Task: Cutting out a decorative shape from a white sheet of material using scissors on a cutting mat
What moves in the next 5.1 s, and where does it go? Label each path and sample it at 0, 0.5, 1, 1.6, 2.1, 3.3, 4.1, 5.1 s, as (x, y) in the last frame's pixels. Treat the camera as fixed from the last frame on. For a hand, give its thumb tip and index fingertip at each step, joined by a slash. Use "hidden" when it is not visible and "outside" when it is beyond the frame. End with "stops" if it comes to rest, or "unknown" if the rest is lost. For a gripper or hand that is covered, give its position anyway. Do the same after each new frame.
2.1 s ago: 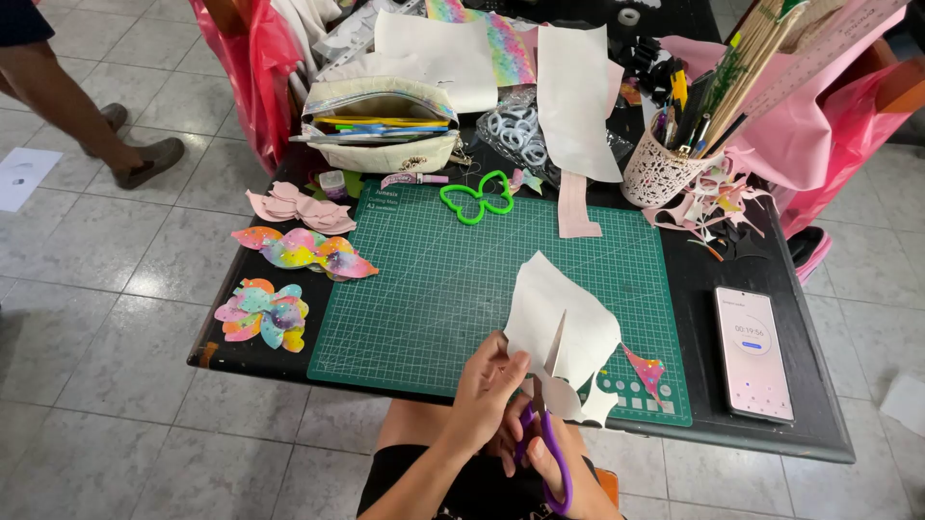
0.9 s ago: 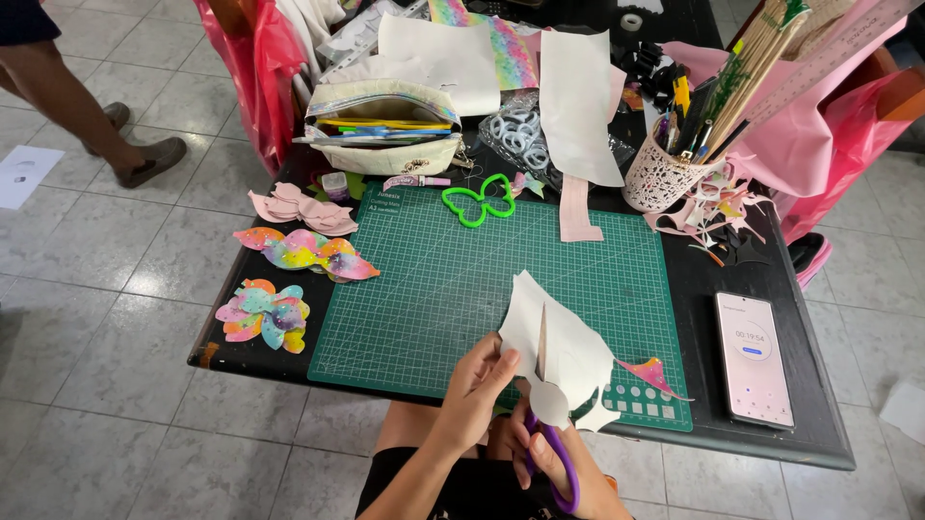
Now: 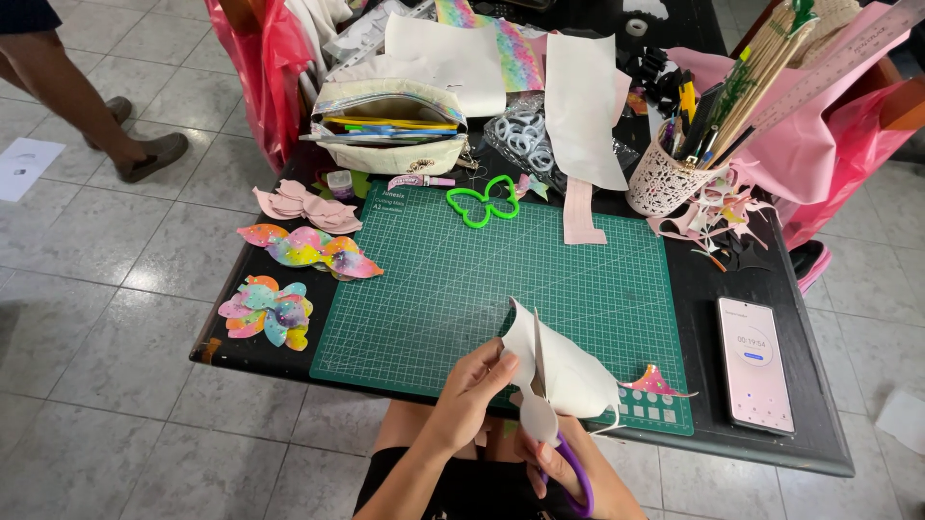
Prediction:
purple-handled scissors: (548, 416) (532, 422) (528, 414) (529, 412) (533, 414) (540, 404) (546, 405) (559, 412)
white sheet with traced outlines and rainbow reverse: (565, 367) (555, 356) (575, 350) (582, 351) (590, 367) (574, 369) stops
small bow-shaped cutout: (530, 387) (511, 388) (513, 391) (511, 393) (511, 402) (514, 390) (519, 383) (523, 386)
left hand: (514, 356)/(510, 381) (502, 346)/(490, 377) (509, 356)/(489, 381) (507, 357)/(486, 382) (513, 366)/(485, 387) (525, 359)/(510, 390) (530, 365)/(496, 395) (535, 370)/(507, 401)
right hand: (536, 446)/(529, 462) (543, 464)/(483, 449) (525, 450)/(498, 459) (527, 452)/(506, 468) (536, 460)/(491, 435) (535, 453)/(519, 454) (549, 456)/(550, 455) (557, 466)/(571, 466)

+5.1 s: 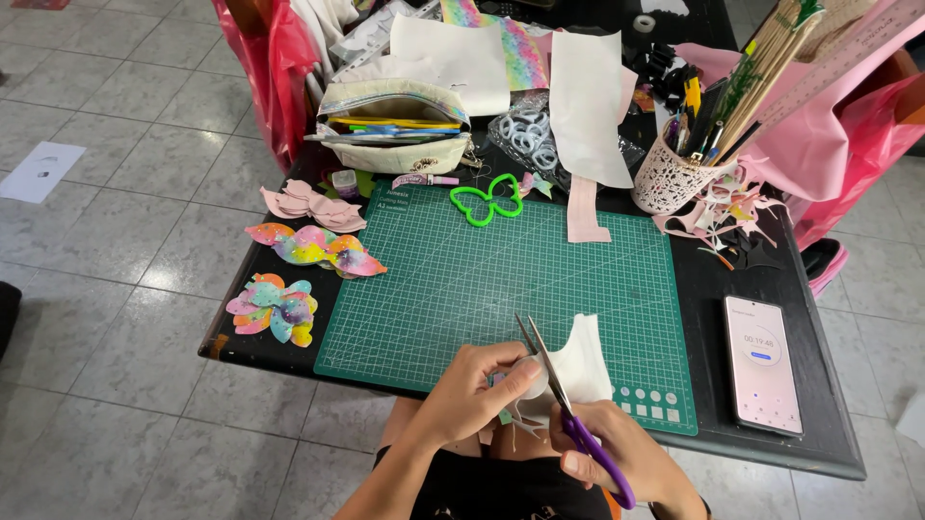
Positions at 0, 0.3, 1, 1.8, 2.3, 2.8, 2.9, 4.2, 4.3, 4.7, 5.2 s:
purple-handled scissors: (564, 406) (561, 399) (544, 402) (548, 403) (553, 404) (551, 404) (548, 403) (541, 342) (544, 334) (552, 297) (552, 282)
white sheet with traced outlines and rainbow reverse: (581, 364) (579, 362) (581, 373) (574, 367) (578, 369) (574, 368) (575, 368) (545, 317) (536, 307) (521, 303) (500, 272)
small bow-shaped cutout: (528, 380) (531, 373) (531, 382) (520, 383) (519, 386) (523, 387) (527, 387) (481, 313) (479, 301) (472, 248) (471, 223)
left hand: (539, 364)/(511, 395) (539, 354)/(532, 376) (540, 362)/(532, 385) (533, 365)/(527, 386) (534, 368)/(533, 384) (537, 364)/(527, 387) (538, 364)/(530, 387) (504, 307)/(498, 314) (501, 294)/(497, 306) (505, 255)/(496, 276) (501, 242)/(499, 259)
right hand: (560, 459)/(576, 460) (556, 451)/(568, 455) (526, 436)/(511, 445) (548, 449)/(543, 455) (552, 459)/(555, 451) (544, 449)/(553, 459) (537, 445)/(538, 464) (539, 388)/(549, 394) (539, 380)/(554, 385) (539, 347)/(570, 346) (536, 327)/(563, 321)

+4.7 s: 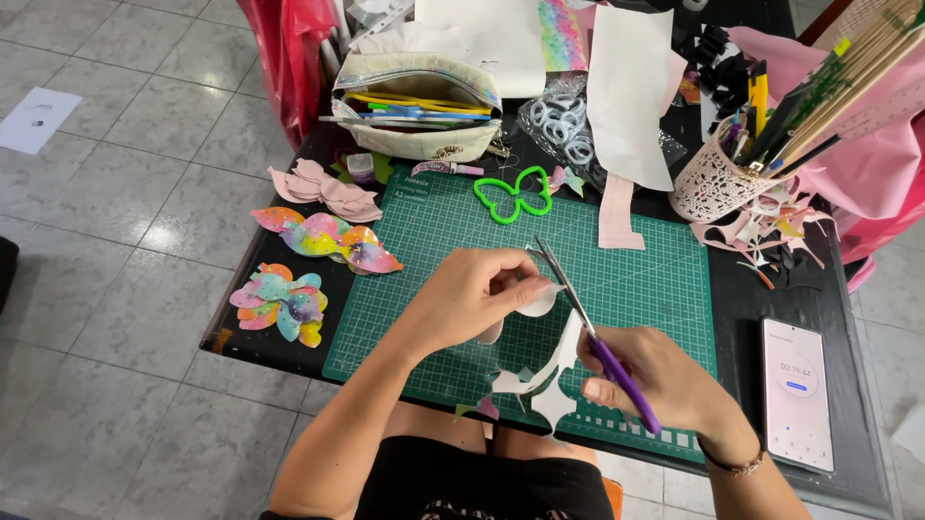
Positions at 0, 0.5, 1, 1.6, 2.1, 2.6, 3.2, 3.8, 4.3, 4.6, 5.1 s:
purple-handled scissors: (591, 331) (588, 309) (590, 305) (675, 417) (664, 468) (664, 454) (654, 469) (666, 490) (647, 472) (655, 390) (668, 350)
white sheet with traced outlines and rainbow reverse: (564, 344) (541, 306) (541, 306) (541, 306) (541, 306) (541, 306) (541, 306) (548, 300) (513, 284) (528, 355) (525, 373)
small bow-shaped cutout: (529, 299) (529, 281) (526, 279) (273, 274) (260, 303) (260, 313) stops
left hand: (548, 286)/(533, 305) (543, 270)/(539, 287) (536, 266)/(536, 280) (265, 283)/(267, 260) (299, 364)/(280, 293) (444, 405)/(433, 356) (497, 355)/(464, 290) (525, 280)/(509, 213) (493, 277)/(499, 248) (532, 367)/(528, 332) (569, 387)/(557, 372)
right hand: (577, 390)/(606, 383) (569, 359)/(596, 351) (571, 352)/(603, 363) (644, 427)/(634, 455) (629, 480)/(622, 492) (614, 467)/(620, 481) (606, 489)/(636, 509) (611, 508)/outside (594, 501)/(608, 505) (607, 399)/(607, 403) (613, 365)/(620, 371)

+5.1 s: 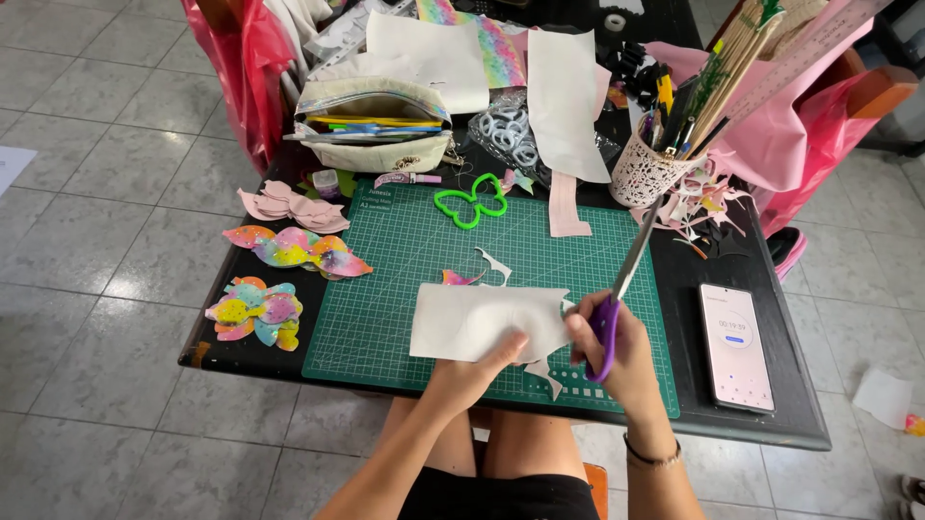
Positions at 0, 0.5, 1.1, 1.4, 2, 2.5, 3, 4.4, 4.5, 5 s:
purple-handled scissors: (613, 298) (553, 411) (551, 389) (549, 389) (554, 391) (557, 391) (562, 394) (567, 396) stops
white sheet with traced outlines and rainbow reverse: (488, 322) (495, 305) (496, 319) (495, 319) (495, 321) (496, 320) (507, 318) (504, 345) stops
left hand: (532, 338)/(523, 332) (535, 322)/(510, 287) (542, 337)/(528, 346) (544, 338)/(534, 366) (542, 337)/(533, 334) (547, 342)/(522, 321) (534, 332)/(526, 315) (552, 359)/(565, 362) (553, 359)/(565, 393) (557, 361)/(526, 431)
right hand: (568, 317)/(577, 323) (540, 456)/(535, 449) (531, 430)/(529, 422) (528, 427)/(530, 425) (528, 428)/(541, 429) (530, 426)/(544, 431) (538, 427)/(547, 431) (545, 431)/(542, 437) (544, 432)/(547, 440) (546, 432)/(552, 445)

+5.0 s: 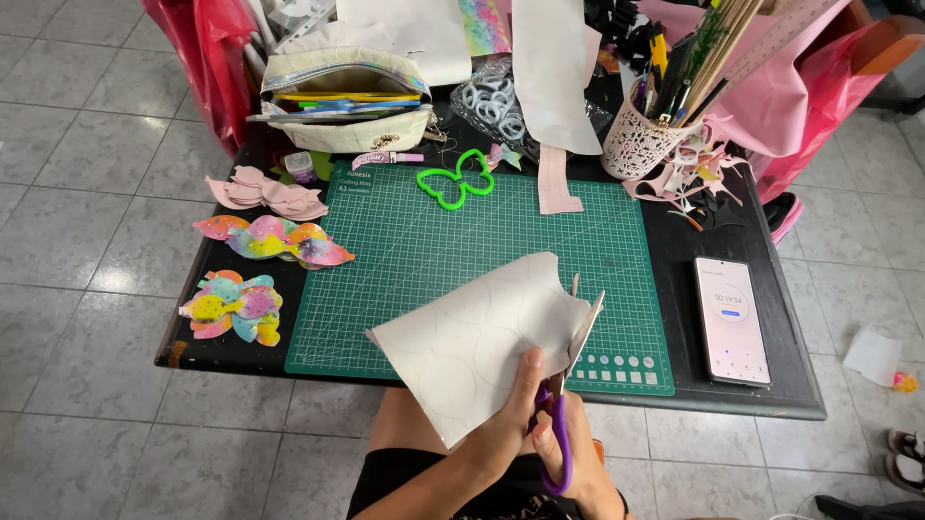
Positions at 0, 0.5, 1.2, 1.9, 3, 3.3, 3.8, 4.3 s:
purple-handled scissors: (559, 387) (571, 382) (570, 383) (559, 402) (575, 381) stops
white sheet with traced outlines and rainbow reverse: (480, 341) (482, 335) (481, 326) (458, 308) (480, 323) (484, 322) (485, 317) (488, 316)
left hand: (545, 351)/(514, 426) (543, 354)/(536, 410) (532, 347)/(529, 340) (513, 334)/(494, 311) (525, 350)/(518, 335) (525, 356)/(516, 338) (520, 352)/(521, 338) (517, 357)/(505, 334)
right hand: (535, 426)/(543, 435) (552, 428)/(533, 419) (554, 428)/(549, 434) (559, 456)/(541, 448) (560, 424)/(558, 433) (568, 425)/(555, 422) (566, 427)/(565, 436) (570, 430)/(567, 439)

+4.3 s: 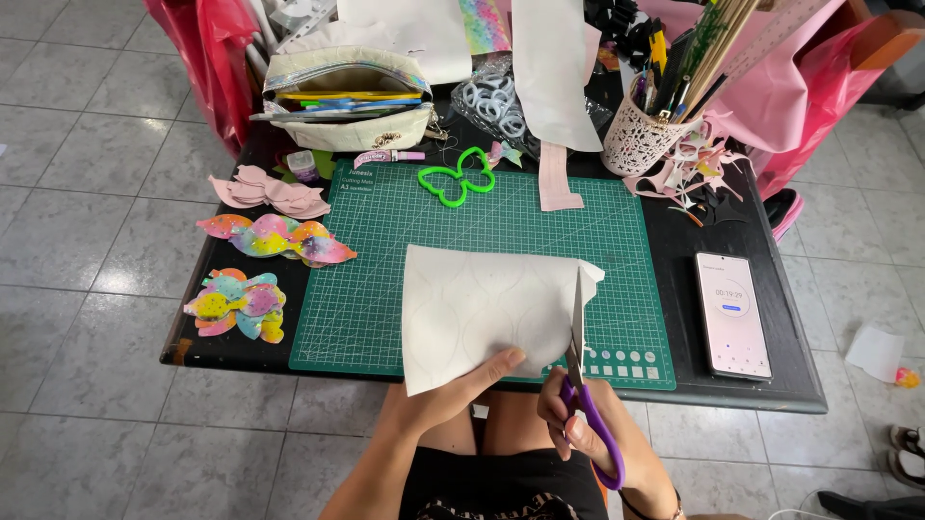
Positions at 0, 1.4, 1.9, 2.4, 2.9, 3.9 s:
purple-handled scissors: (575, 376) (577, 389) (576, 387) (578, 387) (582, 401) (589, 384)
white sheet with traced outlines and rainbow reverse: (488, 311) (486, 316) (488, 318) (488, 319) (492, 334) (514, 331)
left hand: (517, 351)/(506, 328) (505, 368)/(490, 319) (504, 374)/(484, 317) (503, 378)/(485, 321) (419, 280)/(471, 297) (495, 341)/(506, 322)
right hand: (570, 422)/(568, 432) (574, 440)/(581, 438) (578, 437)/(586, 436) (576, 438)/(589, 437) (569, 449)/(594, 444) (561, 426)/(558, 411)

